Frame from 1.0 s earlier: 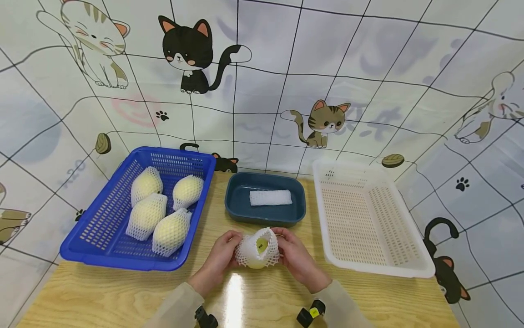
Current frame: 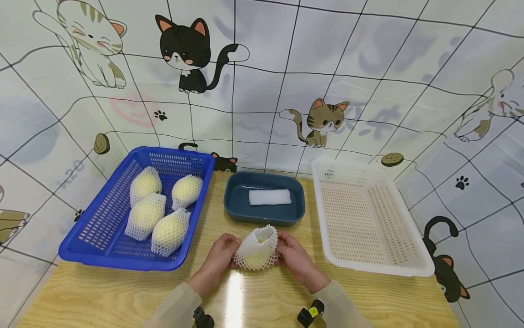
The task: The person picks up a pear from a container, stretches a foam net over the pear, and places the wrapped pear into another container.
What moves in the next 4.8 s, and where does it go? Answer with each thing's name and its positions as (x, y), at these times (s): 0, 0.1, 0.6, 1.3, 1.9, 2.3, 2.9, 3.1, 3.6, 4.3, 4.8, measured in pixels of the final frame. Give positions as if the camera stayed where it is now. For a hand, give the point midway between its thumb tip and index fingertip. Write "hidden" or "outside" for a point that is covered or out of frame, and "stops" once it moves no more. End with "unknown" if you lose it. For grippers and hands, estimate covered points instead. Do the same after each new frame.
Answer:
left hand: (243, 241) (242, 242) (242, 241) (243, 248) (243, 247) (243, 248) (244, 246) (252, 249) (257, 252) (257, 251) (260, 248)
right hand: (273, 240) (273, 240) (274, 241) (273, 244) (275, 247) (273, 247) (275, 246) (273, 249) (266, 252) (263, 254) (263, 246)

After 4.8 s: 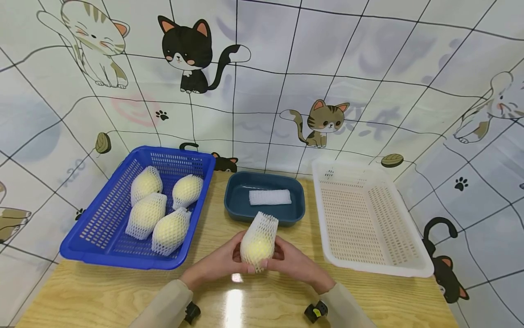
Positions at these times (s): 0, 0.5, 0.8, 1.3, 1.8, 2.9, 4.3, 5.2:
yellow-green pear: (257, 249) (258, 250) (258, 250) (260, 246) (266, 242) (256, 235) (261, 236) (262, 236)
left hand: (260, 247) (261, 253) (261, 255) (263, 254) (262, 255) (259, 230) (259, 225) (265, 233)
right hand: (263, 246) (260, 252) (259, 253) (260, 247) (265, 243) (261, 245) (269, 232) (271, 231)

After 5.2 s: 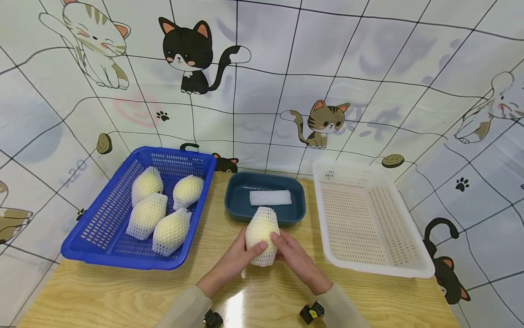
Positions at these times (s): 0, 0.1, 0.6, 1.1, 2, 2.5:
yellow-green pear: (263, 237) (262, 237) (258, 235) (250, 229) (203, 202) (140, 198)
white foam net: (263, 237) (262, 237) (258, 235) (250, 229) (203, 202) (141, 197)
left hand: (265, 233) (265, 233) (260, 231) (251, 225) (204, 199) (140, 195)

